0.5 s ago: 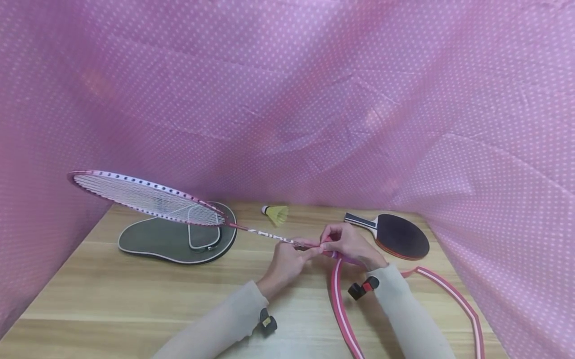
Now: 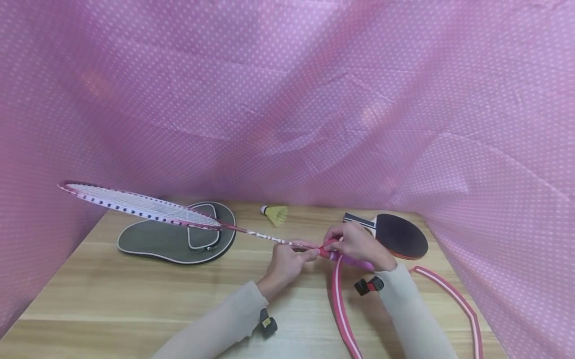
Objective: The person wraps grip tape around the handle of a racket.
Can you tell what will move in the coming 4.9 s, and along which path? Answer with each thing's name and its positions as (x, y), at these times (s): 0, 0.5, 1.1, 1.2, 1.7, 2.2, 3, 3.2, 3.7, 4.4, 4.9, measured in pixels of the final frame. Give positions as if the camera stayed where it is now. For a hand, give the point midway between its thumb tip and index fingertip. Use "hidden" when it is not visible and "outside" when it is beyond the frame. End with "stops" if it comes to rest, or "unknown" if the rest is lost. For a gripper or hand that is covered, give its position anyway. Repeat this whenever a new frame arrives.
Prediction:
red grip tape strip: (337, 299) (348, 304) (342, 299) (340, 299) (342, 300) (342, 299) (351, 299) (350, 298) (347, 289) (352, 281) (361, 280)
right hand: (321, 247) (325, 242) (318, 241) (317, 242) (317, 247) (313, 247) (318, 240) (316, 242) (312, 245) (311, 242) (320, 241)

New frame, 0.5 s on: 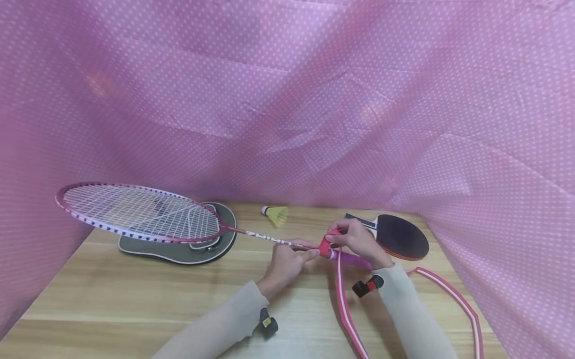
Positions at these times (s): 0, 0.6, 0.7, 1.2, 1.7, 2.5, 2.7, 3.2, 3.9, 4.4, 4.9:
red grip tape strip: (341, 299) (336, 294) (334, 294) (336, 294) (337, 294) (345, 294) (344, 293) (342, 285) (347, 277) (356, 276) (353, 276)
left hand: (315, 248) (310, 244) (310, 245) (310, 245) (309, 242) (308, 246) (308, 247) (307, 245) (307, 240) (308, 242) (309, 244)
right hand: (322, 238) (315, 236) (314, 237) (314, 242) (310, 242) (316, 236) (313, 238) (309, 240) (308, 238) (317, 237) (317, 234)

